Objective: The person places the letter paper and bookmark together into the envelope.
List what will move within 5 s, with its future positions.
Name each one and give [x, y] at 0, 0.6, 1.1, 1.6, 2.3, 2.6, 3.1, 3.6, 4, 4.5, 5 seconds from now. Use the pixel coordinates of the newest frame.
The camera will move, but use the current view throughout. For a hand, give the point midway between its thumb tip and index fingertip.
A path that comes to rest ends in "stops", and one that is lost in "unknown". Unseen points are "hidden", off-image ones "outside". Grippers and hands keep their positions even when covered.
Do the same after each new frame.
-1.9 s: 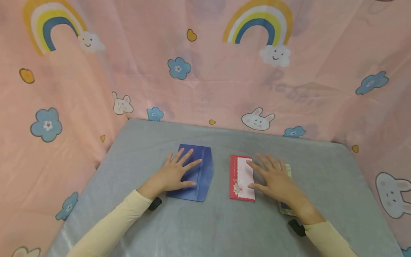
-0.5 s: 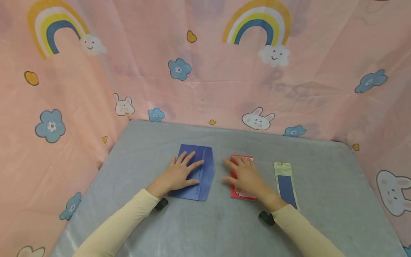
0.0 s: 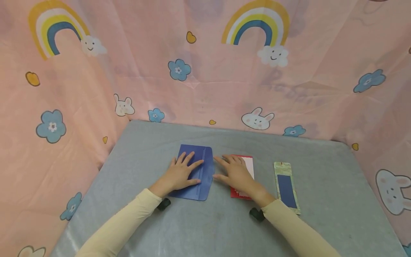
right hand: [219, 166] [213, 164] [211, 163] [211, 163] [210, 164] [210, 164] [210, 164] [210, 164] [211, 164] [213, 162] unknown

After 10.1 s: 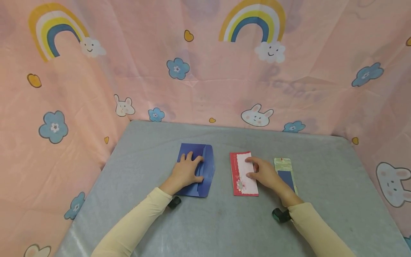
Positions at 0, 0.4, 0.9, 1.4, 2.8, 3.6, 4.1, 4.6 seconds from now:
red and white letter paper: [243, 173] [244, 173] [243, 173] [243, 172] [235, 172] [229, 170] [225, 168] [219, 167]
right hand: [252, 167] [252, 167] [252, 166] [252, 165] [244, 165] [238, 163] [234, 161] [228, 159]

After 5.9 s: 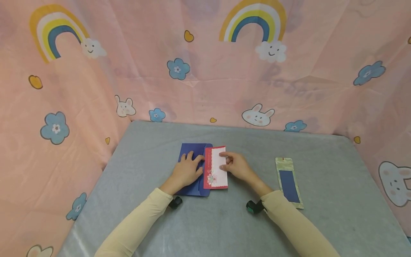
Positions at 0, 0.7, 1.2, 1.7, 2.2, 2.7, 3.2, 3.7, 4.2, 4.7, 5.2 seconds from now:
red and white letter paper: [216, 168] [214, 168] [212, 168] [210, 168] [209, 168] stops
right hand: [225, 160] [223, 160] [222, 160] [220, 160] [219, 160] [218, 160] [217, 160] [222, 159] stops

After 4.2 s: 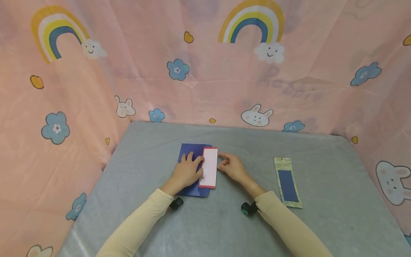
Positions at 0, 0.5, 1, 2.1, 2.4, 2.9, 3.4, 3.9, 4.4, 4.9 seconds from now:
right hand: [223, 160] [223, 160] [221, 160] [218, 159] [218, 159] stops

